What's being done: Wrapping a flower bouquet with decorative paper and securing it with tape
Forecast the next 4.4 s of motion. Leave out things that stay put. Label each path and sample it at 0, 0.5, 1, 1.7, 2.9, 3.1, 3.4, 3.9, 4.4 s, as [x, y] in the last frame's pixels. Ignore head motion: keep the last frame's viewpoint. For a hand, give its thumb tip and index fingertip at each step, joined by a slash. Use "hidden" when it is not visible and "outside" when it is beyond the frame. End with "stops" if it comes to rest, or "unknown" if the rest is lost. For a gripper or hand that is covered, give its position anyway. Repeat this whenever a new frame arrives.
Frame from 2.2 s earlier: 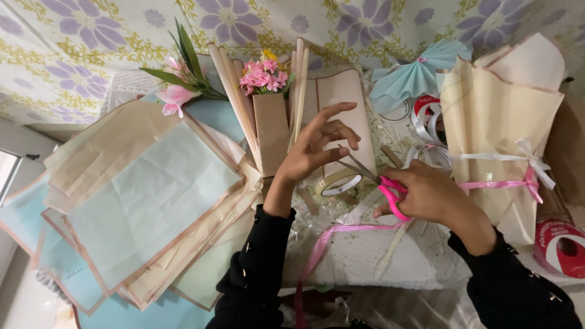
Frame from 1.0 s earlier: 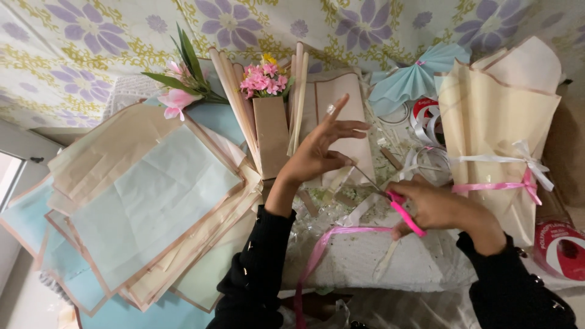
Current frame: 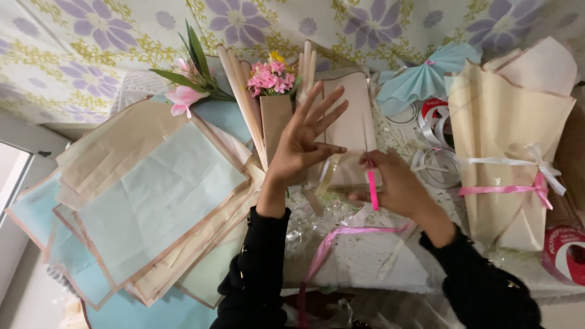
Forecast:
pink-handled scissors: [371, 175] [366, 177] [345, 185] [383, 161] [404, 184] stops
roll of clear tape: [328, 175] [329, 184] [315, 178] [392, 161] [433, 184] stops
folded pale pink wrapping sheet: [350, 130] [350, 130] [350, 130] [350, 130] [350, 130] [350, 130] [331, 131] [350, 129] [342, 136]
left hand: [337, 150]/[319, 82] [339, 148]/[333, 88] [318, 114]/[303, 80] [299, 115]/[295, 89] [336, 123]/[351, 104] [332, 119]/[343, 99] [295, 114]/[290, 88] [335, 137]/[339, 111] [303, 115]/[308, 102]
right hand: [350, 203]/[361, 166] [388, 191]/[370, 172] [340, 216]/[346, 187] [367, 180]/[385, 163] [360, 128]/[363, 121] [363, 115]/[367, 113] [340, 145]/[342, 122] [357, 137]/[365, 107] [356, 133]/[398, 100]

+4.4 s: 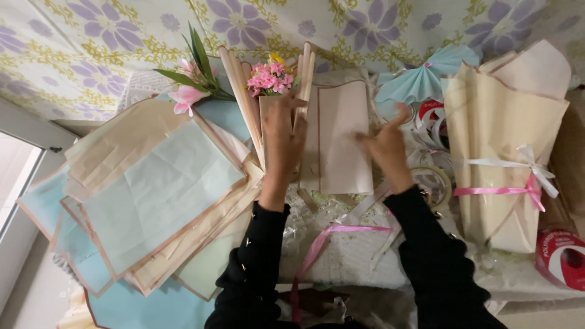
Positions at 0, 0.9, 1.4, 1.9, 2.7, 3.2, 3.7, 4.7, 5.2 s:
folded pale pink wrapping sheet: [338, 137] [272, 145] [277, 151] [275, 151] [274, 159] [269, 156] [257, 154] stops
left hand: [300, 117]/[304, 104] [181, 99]/[149, 93] [272, 115]/[245, 91] [245, 109]/[216, 86] [304, 133]/[309, 96] [289, 155]/[293, 109] [288, 171]/[284, 112] [290, 176]/[278, 105] [290, 173]/[278, 106]
right hand: [354, 135]/[396, 103] [316, 132]/[338, 102] [307, 136]/[340, 106] [315, 159]/[342, 113] [320, 160]/[351, 120] [313, 161]/[342, 128] [312, 136]/[317, 124] [278, 154]/[281, 135] [277, 160]/[279, 139]

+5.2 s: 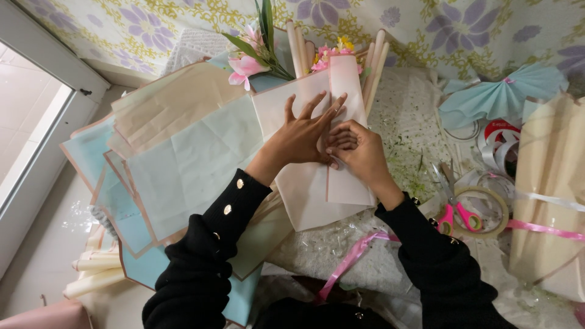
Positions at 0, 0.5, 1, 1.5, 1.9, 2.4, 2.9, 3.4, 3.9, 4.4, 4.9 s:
folded pale pink wrapping sheet: [320, 151] [321, 151] [320, 151] [330, 134] [427, 95] [416, 118] [397, 122] [430, 108] [464, 102] [503, 89] [527, 56]
pink and yellow flower bouquet in pleated paper: [324, 58] [324, 58] [324, 58] [324, 58] [324, 58] [365, 110] [406, 113] [405, 136] [424, 117] [446, 121] [451, 122]
left hand: [337, 169]/[342, 97] [333, 167]/[340, 99] [334, 173]/[338, 97] [332, 148]/[334, 87] [335, 155]/[296, 103] [366, 173]/[322, 117] [363, 170]/[316, 129] [381, 209]/[349, 152] [355, 148]/[337, 113] [367, 183]/[353, 142] [380, 188]/[360, 156]
right hand: [324, 152]/[332, 131] [325, 149]/[341, 112] [328, 127]/[341, 112] [365, 167]/[366, 155] [434, 144]/[458, 116] [433, 145]/[443, 131] [390, 147]/[402, 131] [377, 148]/[387, 138] [382, 170]/[408, 128] [391, 176]/[426, 125] [426, 174]/[430, 135]

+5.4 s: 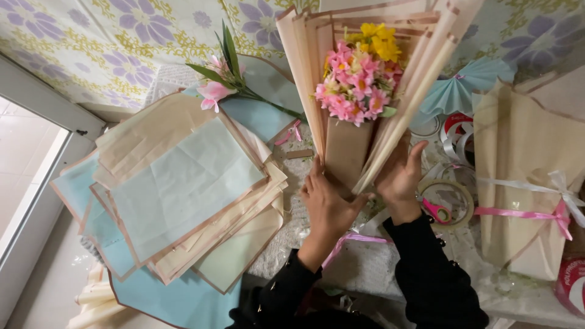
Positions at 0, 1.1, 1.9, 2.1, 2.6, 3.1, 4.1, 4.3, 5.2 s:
folded pale pink wrapping sheet: [434, 64] [412, 51] [443, 55] [443, 45] [530, 69] [499, 114] [353, 76] [352, 78] [359, 79]
pink and yellow flower bouquet in pleated paper: [356, 111] [343, 107] [362, 102] [360, 98] [421, 82] [410, 111] [320, 88] [319, 89] [323, 92]
left hand: [373, 202]/[315, 157] [358, 178]/[319, 164] [362, 180]/[331, 155] [362, 177]/[326, 143] [385, 175]/[360, 124] [351, 197]/[332, 125] [338, 156]/[290, 119] [336, 156]/[292, 122] [338, 164]/[296, 131]
right hand: [427, 144]/[398, 122] [420, 141]/[391, 130] [322, 165]/[323, 162] [328, 156]/[327, 157] [372, 138]/[375, 136] [351, 147]/[342, 155] [334, 161]/[336, 141] [335, 162]/[335, 143] [332, 148]/[331, 145]

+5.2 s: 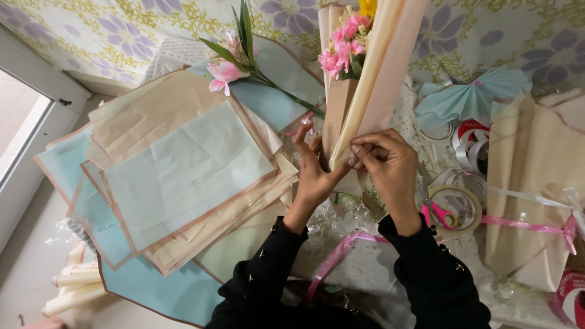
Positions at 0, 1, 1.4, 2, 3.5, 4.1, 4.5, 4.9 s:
folded pale pink wrapping sheet: [391, 73] [393, 83] [374, 84] [377, 83] [364, 106] [369, 110] [375, 110] [376, 106]
pink and yellow flower bouquet in pleated paper: [352, 84] [355, 89] [342, 90] [344, 89] [388, 102] [395, 107] [402, 109] [401, 109]
left hand: [356, 161]/[314, 122] [354, 167]/[317, 127] [347, 159]/[314, 125] [351, 160]/[313, 124] [347, 177]/[333, 150] [345, 156]/[343, 128] [357, 151]/[363, 126] [365, 147]/[368, 126]
right hand: [353, 144]/[353, 141] [359, 153]/[369, 157] [349, 165]/[350, 154] [349, 175]/[354, 134] [352, 144]/[358, 151] [362, 161]/[389, 140] [380, 158]/[368, 148] [376, 158]/[368, 153]

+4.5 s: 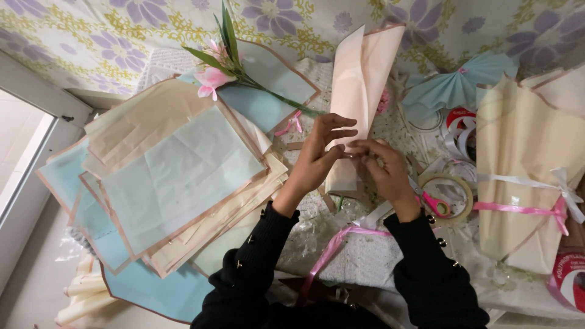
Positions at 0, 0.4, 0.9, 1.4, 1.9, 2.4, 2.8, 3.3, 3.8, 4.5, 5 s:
left hand: [340, 147]/[343, 122] [348, 142]/[349, 121] [347, 152]/[357, 139] [360, 156]/[365, 133] [362, 162]/[366, 135] [356, 159]/[369, 138] [354, 160]/[369, 137] [358, 159]/[367, 136] [360, 158]/[370, 135] [366, 165]/[371, 135] [364, 179]/[371, 136]
right hand: [365, 152]/[352, 143] [362, 153]/[354, 148] [375, 149]/[369, 150] [385, 153]/[397, 146] [369, 153]/[374, 144] [366, 154]/[371, 146] [366, 156]/[372, 145] [373, 156]/[378, 146] [362, 157]/[368, 144] [365, 154]/[371, 146] [371, 143]/[374, 141]

